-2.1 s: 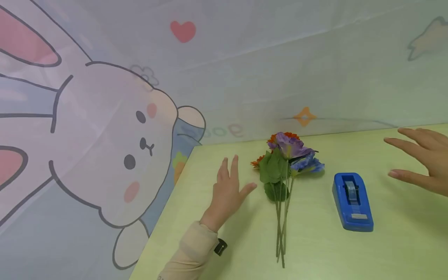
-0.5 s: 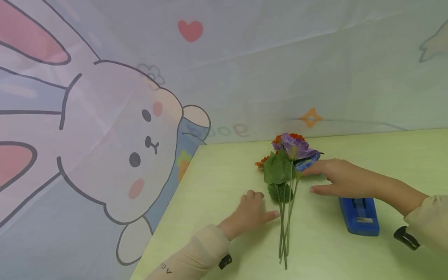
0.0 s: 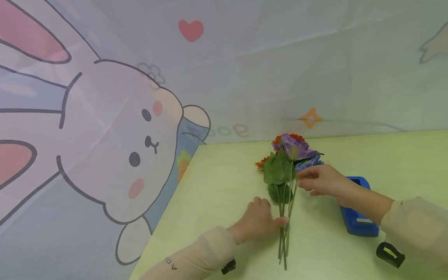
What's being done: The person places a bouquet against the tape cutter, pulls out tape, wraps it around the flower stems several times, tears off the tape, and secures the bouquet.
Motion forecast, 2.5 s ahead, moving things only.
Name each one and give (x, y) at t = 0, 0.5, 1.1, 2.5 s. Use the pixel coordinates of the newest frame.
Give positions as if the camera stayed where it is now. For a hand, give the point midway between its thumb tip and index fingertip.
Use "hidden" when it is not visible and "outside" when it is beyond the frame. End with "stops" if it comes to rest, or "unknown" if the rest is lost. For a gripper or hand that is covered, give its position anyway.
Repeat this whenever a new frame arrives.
left hand: (279, 209) (284, 211) (285, 221) (280, 217)
right hand: (298, 177) (299, 184) (292, 190) (284, 189)

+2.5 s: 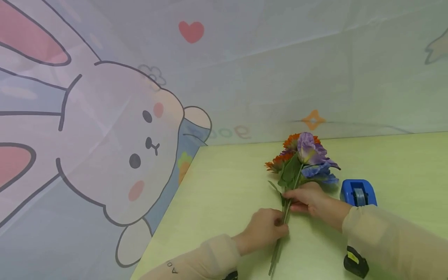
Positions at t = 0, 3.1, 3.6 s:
bouquet of artificial flowers: (295, 176) outside hidden
left hand: (282, 220) (358, 252) unknown

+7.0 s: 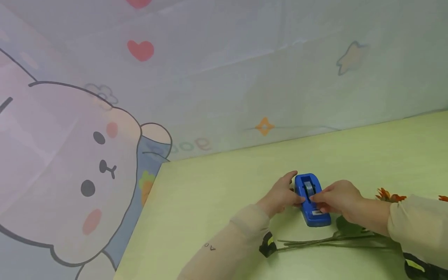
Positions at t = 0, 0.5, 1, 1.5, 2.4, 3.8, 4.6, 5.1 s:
bouquet of artificial flowers: (378, 238) (378, 238) (378, 238) (378, 238) (378, 238) (378, 238) (378, 238) (390, 212)
strip of clear tape: hidden hidden hidden hidden (315, 199) (331, 240) (333, 246) hidden
left hand: (301, 182) (302, 183) (300, 181) (299, 181) (299, 182) (299, 181) (294, 205) (315, 235)
right hand: (315, 195) (314, 194) (311, 191) (309, 191) (312, 196) (329, 234) (333, 242) (337, 256)

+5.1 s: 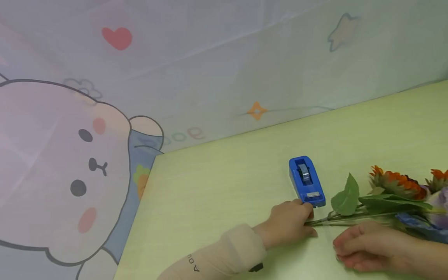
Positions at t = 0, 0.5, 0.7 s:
right hand: (333, 239) (333, 226) unknown

